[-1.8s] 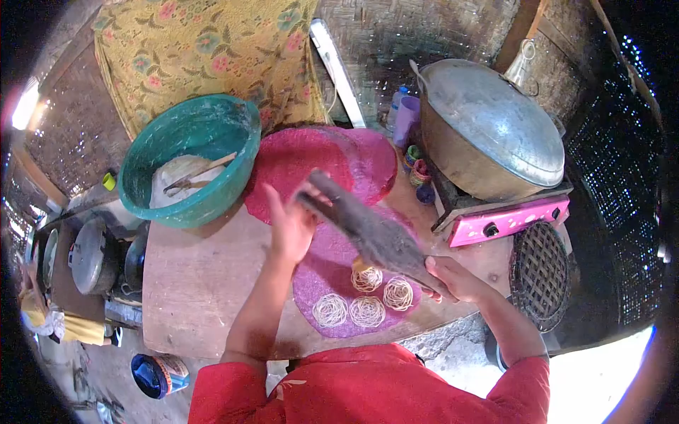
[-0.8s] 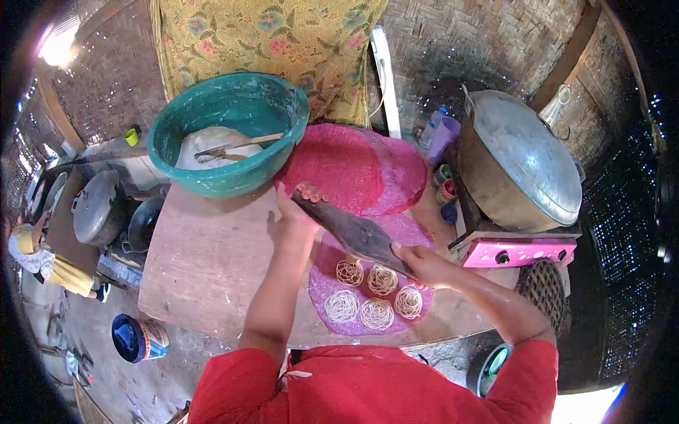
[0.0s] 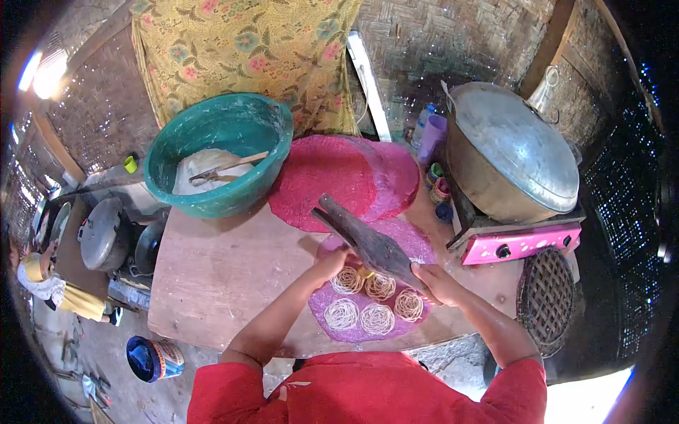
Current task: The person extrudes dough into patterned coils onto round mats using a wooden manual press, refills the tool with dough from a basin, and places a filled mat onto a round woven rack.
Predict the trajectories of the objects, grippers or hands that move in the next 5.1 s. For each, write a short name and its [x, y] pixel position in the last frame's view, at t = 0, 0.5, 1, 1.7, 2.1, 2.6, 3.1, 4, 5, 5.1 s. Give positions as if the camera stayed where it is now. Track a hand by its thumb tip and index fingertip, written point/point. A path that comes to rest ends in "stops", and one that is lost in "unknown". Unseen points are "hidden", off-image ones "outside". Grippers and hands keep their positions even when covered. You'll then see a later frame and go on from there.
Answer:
wooden press half with brass barrel: [371, 261] [379, 249] [408, 219] [427, 222] [420, 216] [438, 218] [440, 218] [419, 222] [300, 299] [300, 300]
wooden press half with white plunger: [380, 248] [386, 239] [417, 210] [431, 214] [424, 211] [445, 212] [445, 212] [422, 212] [303, 290] [303, 290]
left hand: [348, 240]/[359, 249] [353, 261]/[354, 261] [324, 137]/[363, 141] [370, 169]/[384, 172] [362, 164]/[379, 166] [388, 161]/[416, 163] [434, 214]/[432, 220] [413, 240]/[417, 208] [321, 296]/[316, 275] [319, 295]/[316, 273]
right hand: [414, 264]/[410, 285] [418, 259]/[416, 277] [454, 226]/[438, 255] [457, 214]/[465, 251] [450, 218]/[452, 249] [470, 229]/[471, 250] [470, 224]/[469, 247] [463, 226]/[453, 245] [428, 259]/[424, 255] [428, 257]/[424, 252]

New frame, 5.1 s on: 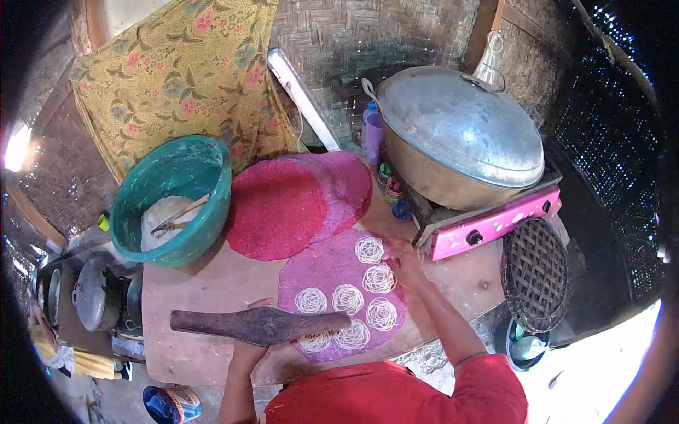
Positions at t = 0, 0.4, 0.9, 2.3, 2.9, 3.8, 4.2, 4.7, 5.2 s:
wooden press half with brass barrel: [260, 333] [261, 333] [264, 334] [314, 288] [225, 377] [74, 323] [63, 318] [106, 315] [98, 314]
wooden press half with white plunger: [261, 323] [262, 324] [265, 325] [319, 269] [208, 358] [112, 225] [79, 320] [120, 320] [112, 321]
wooden spatula: [180, 214] [180, 214] [180, 214] [180, 214] [180, 214] [180, 214] [169, 220] [149, 214] [151, 249]
left hand: [278, 325]/[270, 305] [279, 327]/[270, 304] [283, 327]/[273, 304] [162, 370]/[149, 369] [224, 392]/[222, 396] [71, 309]/[68, 291] [67, 306]/[58, 299] [109, 306]/[102, 304] [100, 302]/[90, 300]
right hand: [391, 262]/[385, 258] [393, 265]/[389, 260] [390, 267]/[382, 264] [355, 311]/[359, 330] [212, 316]/[231, 320] [127, 139]/[120, 155] [174, 219]/[176, 214] [149, 219]/[145, 220] [151, 250]/[152, 246]

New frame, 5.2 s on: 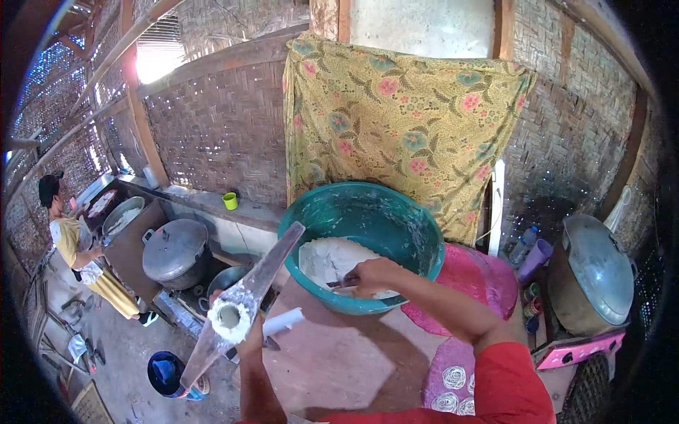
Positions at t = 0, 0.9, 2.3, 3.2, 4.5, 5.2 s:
wooden press half with brass barrel: [233, 314] [353, 220] [342, 222] [331, 216] [449, 370] [544, 374]
wooden press half with white plunger: [253, 331] [266, 242] [264, 230] [255, 243] [529, 357] [578, 343]
wooden spatula: [345, 283] [421, 222] [409, 236] [417, 220] hidden hidden
left hand: [246, 304]/[229, 293] [352, 235]/[348, 205] [346, 226]/[339, 205] [336, 219]/[320, 205] [471, 398]/[474, 368] [555, 299]/[563, 261]
right hand: [354, 288]/[349, 281] [407, 238]/[397, 224] [400, 248]/[389, 231] [412, 233]/[400, 215] [518, 379]/[546, 328] [585, 357]/[535, 393]

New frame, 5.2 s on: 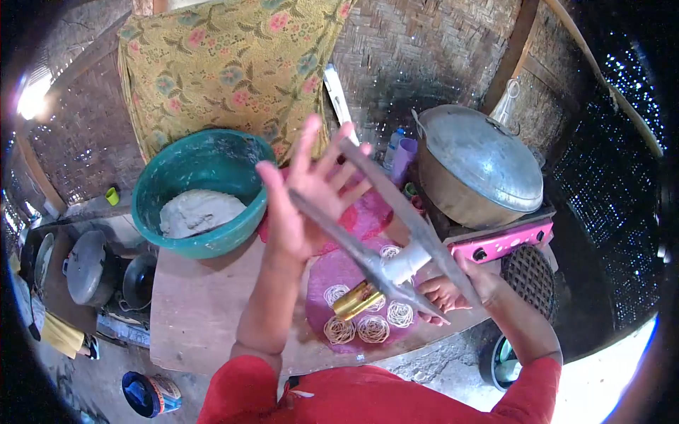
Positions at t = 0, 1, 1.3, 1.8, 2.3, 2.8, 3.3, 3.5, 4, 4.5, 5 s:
wooden press half with brass barrel: [376, 278] [380, 242] [378, 238] [377, 245] [354, 237] [343, 247] [340, 244] [344, 243] [333, 248] [265, 280] [255, 286]
wooden press half with white plunger: [422, 231] [388, 230] [385, 226] [382, 234] [363, 224] [347, 235] [344, 235] [348, 233] [334, 240] [271, 274] [263, 280]
left hand: [273, 163]/[337, 126] [324, 195]/[337, 194] [322, 184]/[335, 185] [327, 196]/[336, 197] [298, 182]/[308, 186] [277, 200]/[285, 205] [275, 202]/[282, 207] [284, 202]/[290, 207] [256, 209]/[265, 217] [225, 247]/[268, 280] [219, 251]/[261, 280]
right hand: [463, 251]/[413, 303] [410, 228]/[407, 263] [406, 228]/[404, 260] [403, 235]/[399, 259] [386, 222]/[378, 253] [370, 232]/[373, 265] [368, 231]/[375, 262] [371, 235]/[381, 260] [364, 231]/[367, 264] [344, 249]/[346, 248] [343, 253]/[347, 254]

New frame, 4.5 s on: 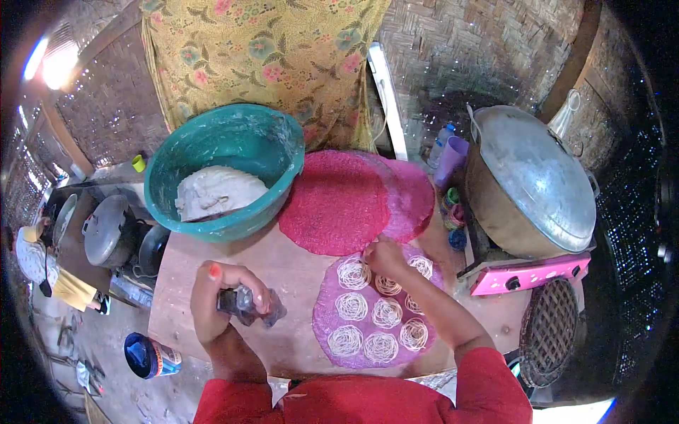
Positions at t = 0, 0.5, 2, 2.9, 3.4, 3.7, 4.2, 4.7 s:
wooden press half with brass barrel: [246, 306] [237, 307] [235, 325] [380, 278] [379, 282] [387, 281] [391, 291] [396, 282]
wooden press half with white plunger: [255, 300] [247, 300] [246, 318] [387, 269] [386, 273] [394, 273] [397, 284] [400, 274]
round purple mesh mat: [378, 307] [378, 308] [407, 322] stops
left hand: [199, 263]/[253, 303] [198, 262]/[248, 297] [159, 264]/[195, 289] [320, 205]/[338, 214] [313, 202]/[329, 213] [325, 210]/[338, 222] [333, 219]/[345, 235] [332, 216]/[335, 231]
right hand: [367, 254]/[371, 253] [366, 259]/[371, 259] [444, 377]/[443, 372] [413, 280]/[408, 314] [415, 288]/[415, 320] [423, 289]/[428, 317] [424, 301]/[427, 331] [424, 277]/[401, 282]

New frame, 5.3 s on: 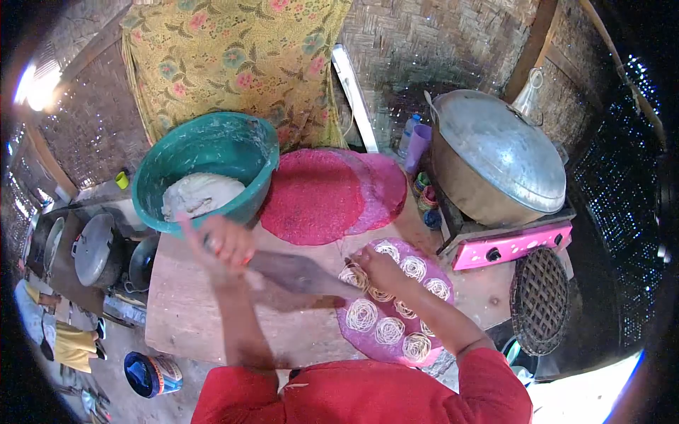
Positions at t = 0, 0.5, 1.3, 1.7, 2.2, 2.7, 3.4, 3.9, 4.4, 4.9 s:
wooden press half with brass barrel: [289, 279] [196, 336] [178, 324] [162, 323] [162, 299] [176, 298] [192, 298] [245, 328] [249, 351] hidden
wooden press half with white plunger: [292, 271] [203, 330] [185, 320] [169, 320] [170, 298] [183, 297] [202, 294] [256, 316] [252, 341] hidden
round purple mesh mat: [395, 302] [394, 313] [308, 330] [308, 330] [308, 330] [308, 330] hidden hidden hidden hidden
round red mesh mat: [311, 197] [311, 197] [312, 198] [310, 191] [337, 149] [406, 278] [400, 305] [400, 320] [398, 308] [397, 302]
left hand: [174, 216]/[209, 252] [114, 318]/[162, 339] [115, 284]/[157, 316] [107, 297]/[152, 322] [118, 266]/[162, 294] [121, 253]/[158, 283] [129, 229]/[161, 261] [157, 255]/[203, 248] [265, 359]/[262, 345] unknown
right hand: [363, 276]/[358, 260] [359, 265]/[362, 263] [341, 220]/[351, 218] [348, 189]/[358, 183] [375, 135]/[372, 127] [478, 261]/[476, 249] [456, 310]/[461, 303] [294, 347]/[299, 339] [375, 244]/[375, 240] [371, 247]/[374, 241]

